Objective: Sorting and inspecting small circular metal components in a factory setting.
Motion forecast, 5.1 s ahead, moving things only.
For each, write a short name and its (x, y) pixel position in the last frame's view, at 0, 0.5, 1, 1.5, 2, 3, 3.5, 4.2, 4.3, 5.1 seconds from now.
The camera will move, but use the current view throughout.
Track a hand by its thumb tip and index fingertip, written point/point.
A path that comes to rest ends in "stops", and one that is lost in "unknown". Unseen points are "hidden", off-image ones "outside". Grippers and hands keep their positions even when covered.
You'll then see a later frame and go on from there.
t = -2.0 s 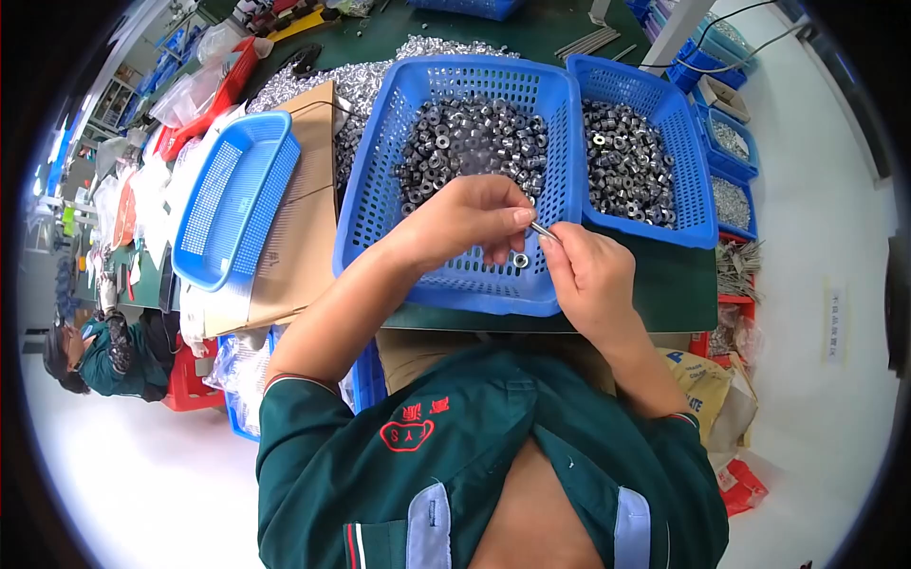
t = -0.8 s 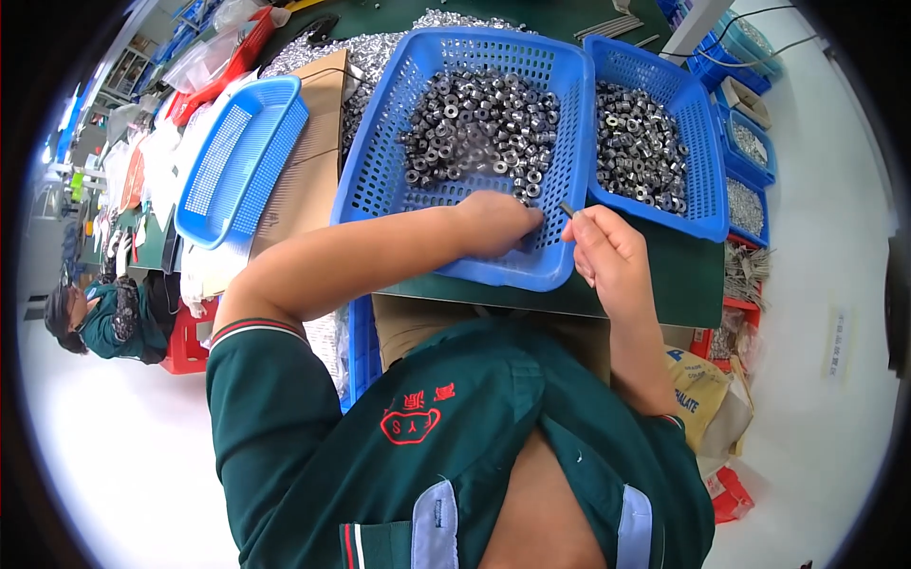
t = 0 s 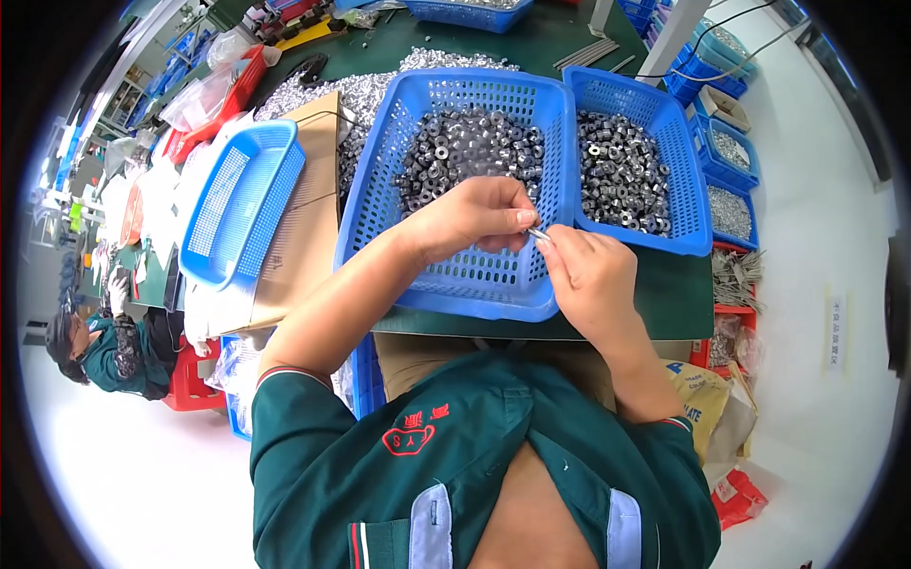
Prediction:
thin metal gauge pin: (539, 235) (531, 213) (563, 226) (563, 232) (543, 217) (575, 207) (574, 280) (577, 259) (576, 262) (536, 239)
round metal nut: (528, 228) (525, 208) hidden hidden hidden hidden hidden hidden hidden hidden
round metal nut: hidden (513, 234) (516, 236) (530, 213) (536, 213) hidden hidden hidden hidden hidden
left hand: (533, 215)/(531, 223) (529, 198)/(527, 198) (513, 250)/(527, 234) (528, 206)/(531, 209) (530, 201)/(537, 207) (552, 172)/(561, 171) (619, 200)/(629, 196) (494, 242)/(510, 224) (495, 238)/(507, 221) (522, 249)/(528, 224)
right hand: (544, 241)/(555, 247) (538, 218)/(541, 231) (569, 235)/(564, 254) (569, 242)/(565, 257) (549, 227)/(549, 233) (574, 219)/(567, 248) (580, 289)/(577, 296) (580, 271)/(578, 282) (580, 275)/(577, 286) (541, 250)/(544, 249)

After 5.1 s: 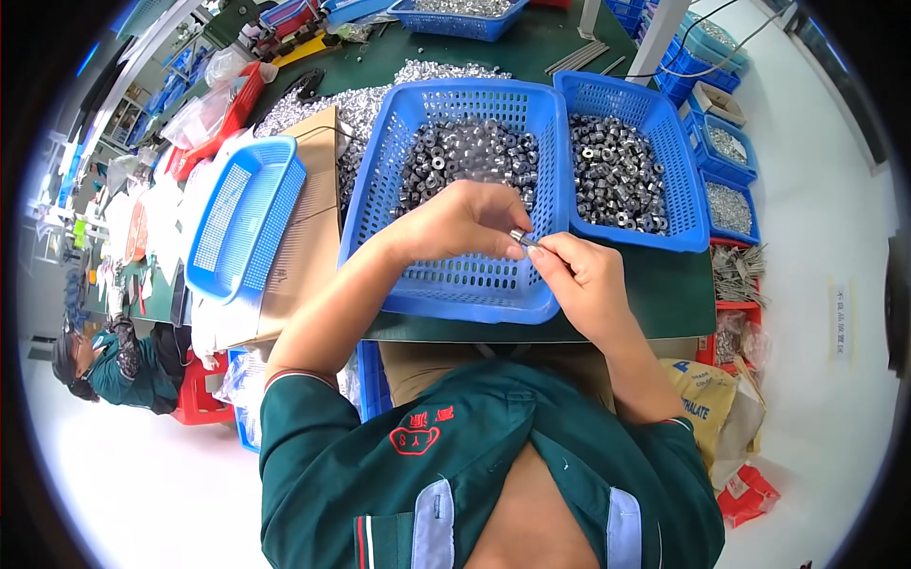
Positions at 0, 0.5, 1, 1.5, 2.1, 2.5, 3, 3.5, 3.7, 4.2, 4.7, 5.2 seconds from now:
thin metal gauge pin: (531, 243) (520, 230) (548, 214) (546, 240) (534, 231) (524, 216) (555, 222) (551, 239) (552, 237) (537, 220) (522, 218) (559, 214)
round metal nut: hidden hidden (517, 229) (513, 230) (524, 224) (523, 206) hidden hidden hidden hidden hidden hidden
round metal nut: hidden hidden hidden hidden hidden hidden hidden hidden (516, 216) (527, 213) (513, 213) (554, 211)
left hand: (517, 253)/(523, 229) (512, 222)/(511, 224) (511, 223)/(514, 215) (511, 234)/(508, 221) (522, 218)/(523, 219) (516, 203)/(513, 210) (519, 222)/(520, 225) (506, 240)/(505, 227) (508, 244)/(503, 231) (521, 199)/(531, 213) (516, 197)/(512, 214) (551, 210)/(551, 206)
right hand: (536, 254)/(539, 252) (522, 239)/(538, 249) (554, 220)/(550, 246) (551, 249)/(549, 259) (537, 240)/(546, 245) (527, 224)/(535, 235) (559, 227)/(556, 250) (558, 244)/(553, 262) (556, 246)/(554, 261) (542, 229)/(549, 230) (526, 225)/(540, 230) (566, 214)/(564, 246)

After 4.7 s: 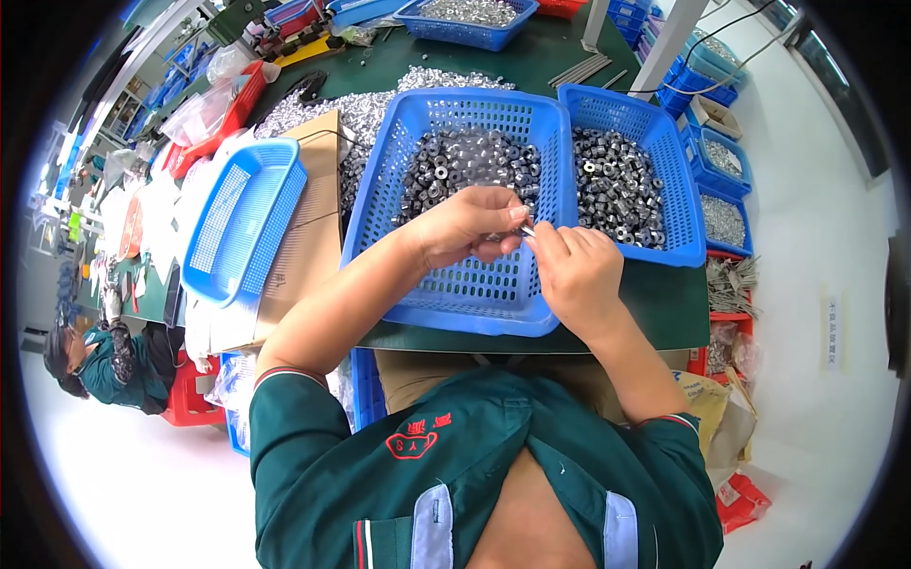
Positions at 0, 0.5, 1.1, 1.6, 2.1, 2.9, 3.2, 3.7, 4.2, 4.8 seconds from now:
thin metal gauge pin: (528, 232) (565, 229) (597, 286) (576, 276) (572, 272) (542, 232) (530, 227) (530, 202) (544, 232) (536, 239)
round metal nut: (520, 226) (560, 226) hidden hidden hidden hidden hidden hidden hidden hidden
round metal nut: hidden hidden hidden hidden hidden (535, 228) (522, 220) (507, 189) hidden hidden
left hand: (523, 210)/(518, 227) (558, 225)/(557, 221) (651, 213)/(659, 209) (501, 242)/(505, 230) (499, 258)/(505, 249) (528, 219)/(539, 216) (516, 205)/(529, 216) (497, 176)/(512, 182) (461, 228)/(470, 225) (519, 230)/(532, 218)
right hand: (532, 239)/(546, 245) (572, 229)/(569, 260) (601, 294)/(594, 311) (581, 284)/(576, 300) (575, 281)/(571, 297) (545, 241)/(548, 242) (535, 236)/(547, 241) (534, 206)/(535, 234) (550, 242)/(544, 260) (540, 249)/(542, 252)

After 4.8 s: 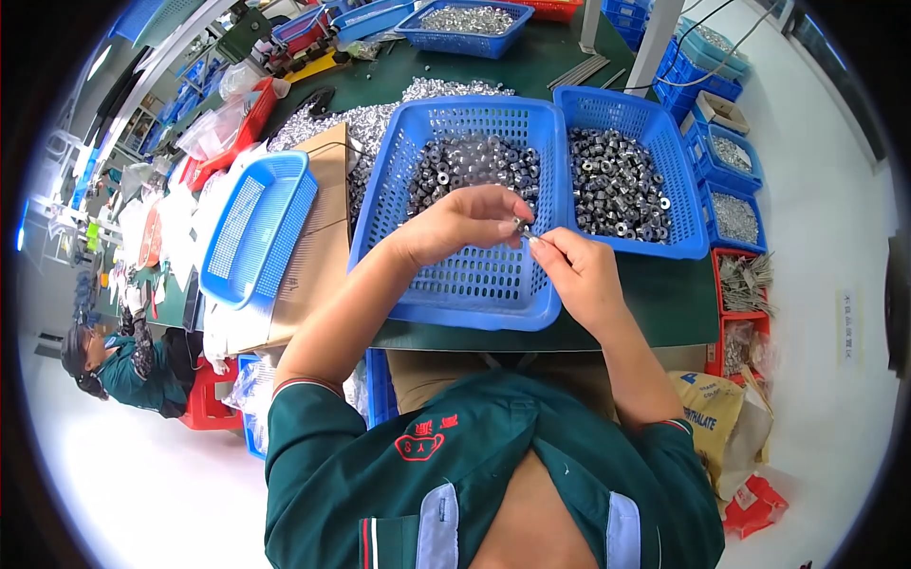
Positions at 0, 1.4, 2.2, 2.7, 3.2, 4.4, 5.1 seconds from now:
thin metal gauge pin: (531, 236) (547, 230) (529, 233) (519, 219) (593, 218) (564, 267) (547, 260)
left hand: (513, 228)/(526, 216) (502, 229)/(502, 213) (517, 219)/(521, 220) (510, 202)/(512, 212) (587, 178)/(590, 169) (492, 241)/(494, 224) (514, 201)/(515, 206)
right hand: (534, 246)/(538, 249) (552, 238)/(547, 258) (531, 241)/(537, 247) (520, 228)/(534, 239) (595, 220)/(586, 247) (564, 279)/(561, 293) (548, 268)/(548, 279)

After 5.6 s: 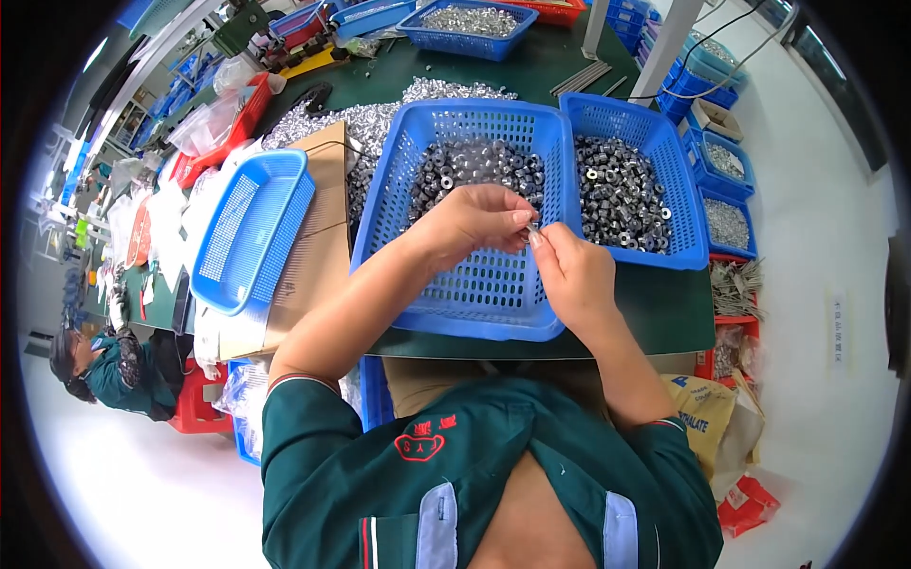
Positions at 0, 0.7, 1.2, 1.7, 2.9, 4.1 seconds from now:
thin metal gauge pin: (535, 232) (523, 220) (537, 235) (539, 241) (532, 232) (569, 285)
left hand: (525, 210)/(530, 218) (516, 207)/(516, 209) (483, 230)/(485, 225) (519, 239)/(512, 222) (528, 222)/(514, 221) (516, 236)/(535, 211)
right hand: (537, 239)/(544, 247) (522, 221)/(529, 242) (542, 239)/(538, 262) (542, 248)/(544, 256) (538, 233)/(539, 260) (571, 292)/(569, 309)

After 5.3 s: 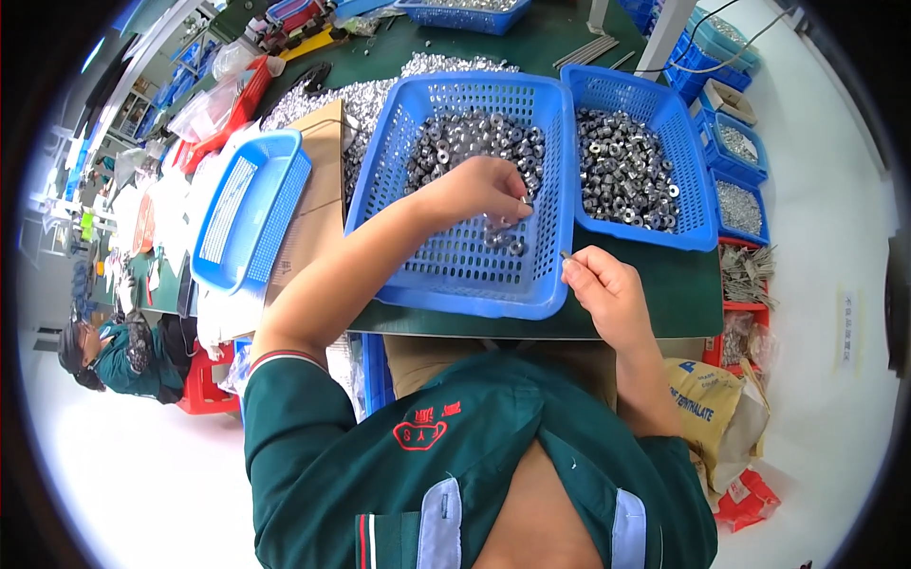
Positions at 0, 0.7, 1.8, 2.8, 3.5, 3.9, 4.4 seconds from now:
thin metal gauge pin: (567, 256) (536, 214) (554, 221) (537, 225) (536, 196) (559, 218) (557, 213)
round metal nut: hidden hidden hidden (528, 220) (517, 185) hidden hidden
round metal nut: (515, 248) (515, 248) (515, 248) (515, 248) (515, 248) (518, 244) (529, 199)
left hand: (523, 215)/(520, 204) (530, 196)/(531, 200) (506, 246)/(504, 233) (532, 207)/(538, 211) (513, 171)/(527, 177) (518, 254)/(519, 235) (521, 192)/(534, 190)
right hand: (567, 266)/(568, 277) (540, 225)/(555, 235) (558, 230)/(554, 252) (541, 234)/(555, 241) (542, 201)/(543, 231) (564, 225)/(561, 248) (563, 226)/(563, 227)

